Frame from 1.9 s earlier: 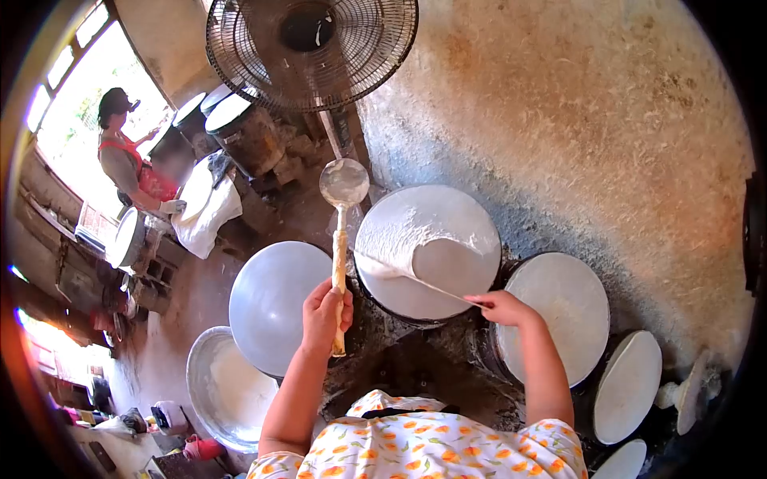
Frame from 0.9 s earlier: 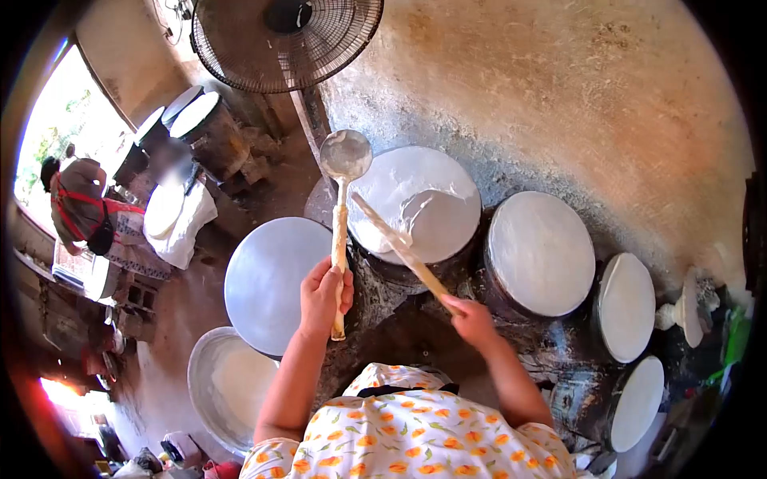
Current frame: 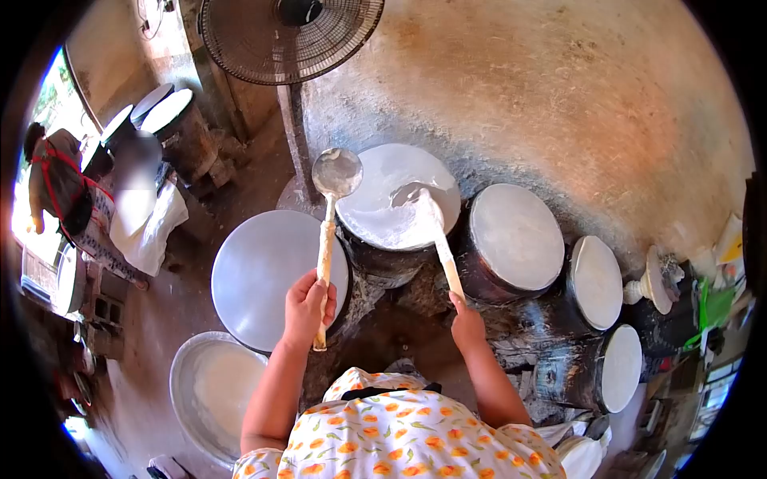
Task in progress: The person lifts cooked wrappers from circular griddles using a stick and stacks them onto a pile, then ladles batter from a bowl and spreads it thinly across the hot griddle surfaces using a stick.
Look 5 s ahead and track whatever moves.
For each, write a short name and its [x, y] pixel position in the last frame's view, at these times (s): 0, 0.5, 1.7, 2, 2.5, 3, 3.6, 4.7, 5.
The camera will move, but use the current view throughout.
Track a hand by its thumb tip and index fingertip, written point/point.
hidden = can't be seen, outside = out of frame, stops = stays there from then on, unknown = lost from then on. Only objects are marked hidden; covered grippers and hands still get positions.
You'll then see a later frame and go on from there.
metal ladle with wooden handle: [327, 237] [372, 212] [370, 213] [373, 216] [366, 216] [384, 246] [386, 184] [340, 190] [255, 216]
flat wooden spreading stick: [442, 247] [452, 233] [440, 221] [455, 226] [434, 212] [413, 261] [442, 196] [403, 200] [425, 205]
left hand: [322, 281]/[334, 278] [363, 256]/[373, 260] [364, 259]/[372, 257] [366, 261]/[374, 263] [362, 246]/[367, 249] [387, 268]/[392, 273] [384, 208]/[387, 212] [329, 230]/[342, 220] [249, 271]/[264, 255]
right hand: [459, 315]/[452, 294] [471, 290]/[462, 273] [451, 274]/[449, 248] [461, 273]/[463, 247] [453, 257]/[446, 235] [437, 306]/[431, 279] [456, 238]/[452, 214] [440, 243]/[425, 224] [453, 256]/[442, 228]

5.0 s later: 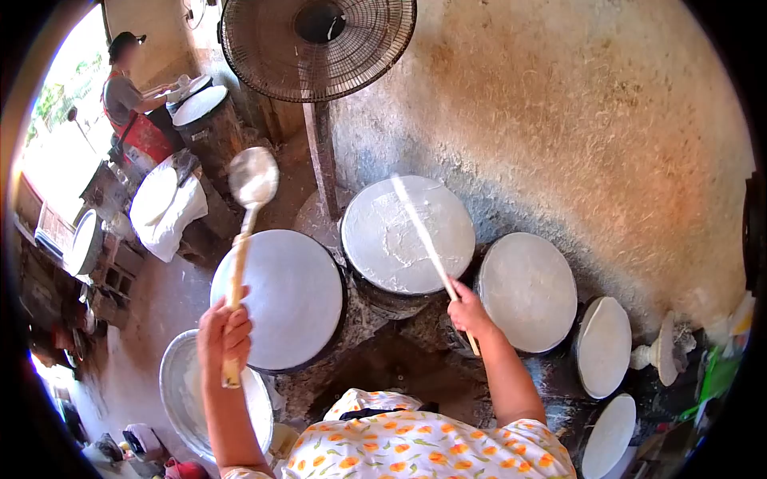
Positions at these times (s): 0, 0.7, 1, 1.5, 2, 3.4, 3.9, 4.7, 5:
metal ladle with wooden handle: [241, 251] [201, 396] [236, 413] [241, 416] [244, 438] [211, 397] [147, 408] [156, 402] [184, 330]
flat wooden spreading stick: [431, 251] [495, 299] [539, 328] [544, 318] [440, 239] [379, 310] [314, 296] [208, 358] [258, 302]
left hand: [228, 304]/[245, 290] [195, 399]/[200, 400] [237, 414]/[238, 409] [239, 420]/[243, 423] [248, 450]/[251, 452] [211, 399]/[212, 398] [157, 425]/[158, 416] [177, 436]/[178, 426] [205, 372]/[208, 368]
right hand: [452, 309]/[446, 278] [477, 350]/[494, 321] [523, 377]/[537, 353] [536, 353]/[541, 330] [461, 281]/[450, 262] [407, 375]/[398, 347] [361, 349]/[343, 328] [297, 382]/[266, 379] [337, 367]/[308, 347]

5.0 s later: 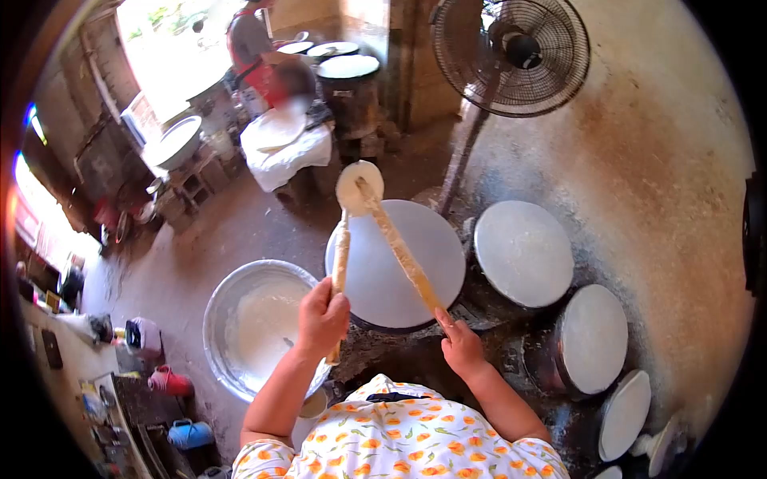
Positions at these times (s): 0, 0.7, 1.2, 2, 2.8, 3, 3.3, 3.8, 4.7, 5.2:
metal ladle with wooden handle: [343, 249] [400, 230] [373, 226] [316, 240] [309, 249] [307, 253] [302, 255] [305, 262] [312, 287] [309, 294]
flat wooden spreading stick: [404, 255] [455, 287] [443, 263] [388, 257] [401, 269] [399, 244] [414, 264] [391, 251] [404, 292] [430, 320]
left hand: [344, 296]/[349, 294] [369, 266]/[376, 246] [359, 266]/[367, 254] [304, 281]/[315, 274] [304, 289]/[312, 281] [303, 293]/[311, 282] [301, 297]/[308, 286] [307, 304]/[314, 291] [320, 328]/[325, 317] [310, 338]/[317, 325]
right hand: [447, 338]/[439, 310] [469, 372]/[471, 347] [456, 331]/[455, 305] [411, 313]/[404, 288] [438, 314]/[426, 292] [429, 292]/[419, 269] [448, 305]/[435, 282] [441, 287]/[421, 268] [474, 303]/[448, 297] [502, 352]/[482, 342]

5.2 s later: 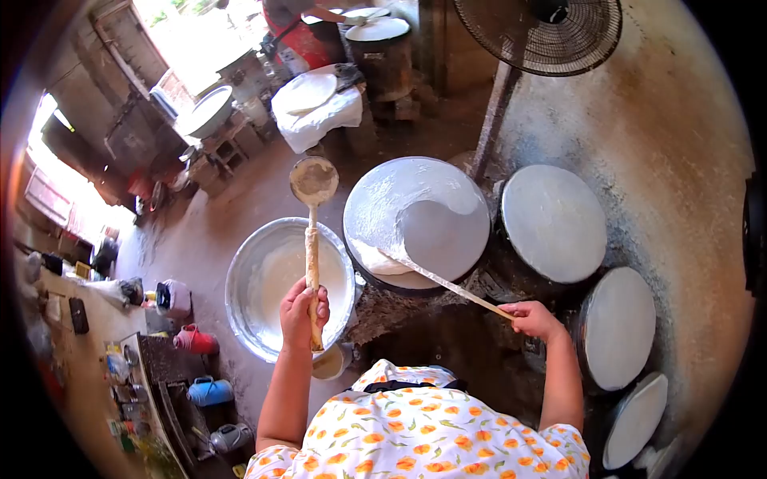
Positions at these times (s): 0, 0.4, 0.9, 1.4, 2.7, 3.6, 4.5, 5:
metal ladle with wooden handle: [312, 245] [292, 245] [293, 240] [328, 233] [337, 241] [340, 251] [348, 255] [300, 288]
flat wooden spreading stick: [446, 284] [412, 296] [408, 301] [421, 300] [440, 223] [455, 241] [455, 257] [383, 232]
left hand: [310, 291]/[319, 278] [285, 287]/[296, 276] [283, 281]/[291, 279] [314, 280]/[327, 271] [325, 289]/[336, 277] [325, 298]/[336, 283] [341, 284]/[348, 285] [281, 333]/[297, 320]
right hand: [518, 328]/[499, 314] [444, 354]/[429, 338] [426, 368]/[416, 349] [449, 375]/[437, 356] [471, 284]/[466, 258] [473, 302]/[471, 276] [469, 331]/[468, 305] [443, 323]/[431, 294]

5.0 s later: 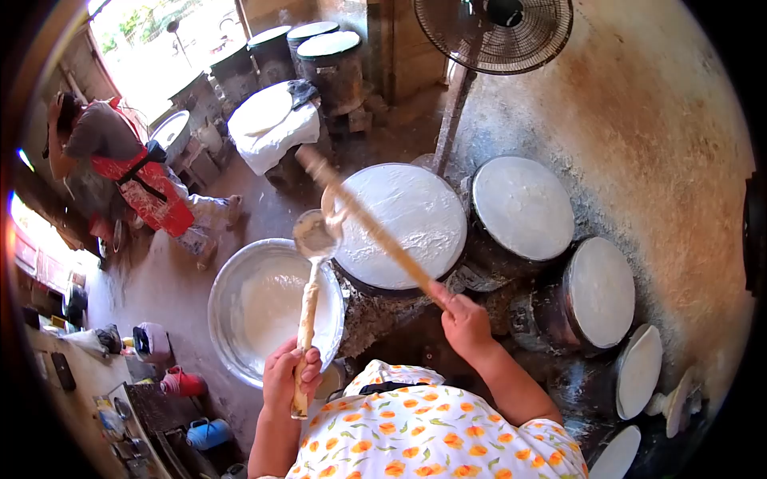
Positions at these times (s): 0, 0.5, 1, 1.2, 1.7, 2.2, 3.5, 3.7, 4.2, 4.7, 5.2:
metal ladle with wooden handle: [309, 302] [203, 321] [277, 356] [302, 361] [347, 338] hidden hidden hidden hidden hidden hidden
flat wooden spreading stick: [379, 235] [447, 270] [437, 262] [363, 324] [533, 327] [610, 407] [618, 450] [631, 430] [651, 367] [652, 359] [644, 391]
left hand: [299, 351]/[311, 335] [208, 373]/[217, 348] [272, 368]/[275, 366] [296, 364]/[299, 363] [342, 329]/[349, 334] [577, 335]/[575, 333] [642, 340]/[638, 342] [628, 370]/[620, 373] [622, 371]/[624, 370] [622, 372]/[626, 371] [621, 379]/[627, 371]
right hand: [449, 311]/[436, 285] [455, 321]/[455, 294] [436, 324]/[439, 296] [418, 378]/[402, 358] [518, 401]/[531, 381] [573, 442]/[592, 433] [576, 478]/[592, 473] [597, 461]/[612, 453] [628, 407]/[637, 392] [636, 395]/[639, 382] [623, 426]/[637, 408]

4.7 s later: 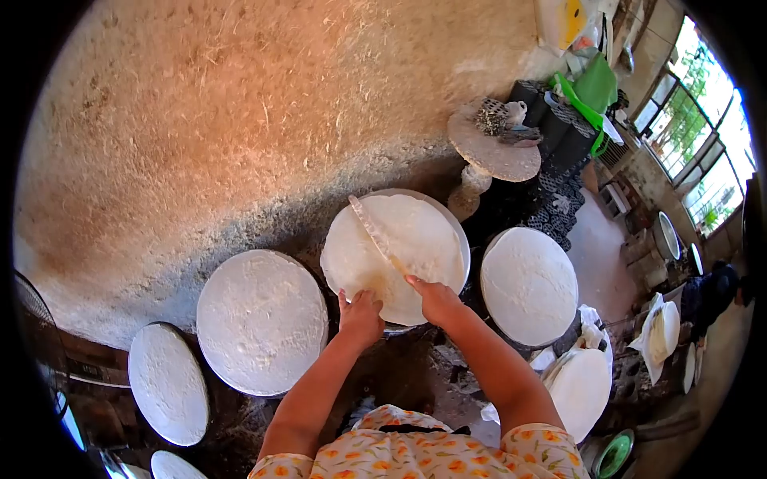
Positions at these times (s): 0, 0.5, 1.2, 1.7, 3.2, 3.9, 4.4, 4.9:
flat wooden spreading stick: [383, 247] [426, 282] [556, 351] [582, 452] [452, 423] [448, 435] [451, 434] [490, 428]
round cooked wrapper: [392, 257] [397, 258] [509, 292] [622, 405] [560, 408] stops
left hand: [376, 320]/[378, 306] [385, 323]/[380, 305] [487, 326]/[485, 323] [621, 371]/[619, 375] [382, 341]/[388, 333] [376, 339]/[381, 327] [366, 334]/[371, 325] [401, 363]/[406, 350]
right hand: [426, 293]/[410, 277] [465, 328]/[448, 303] [537, 415]/[546, 396] [547, 475]/[564, 468] outside/[458, 465] outside/[450, 475] outside/[453, 474] outside/[484, 468]

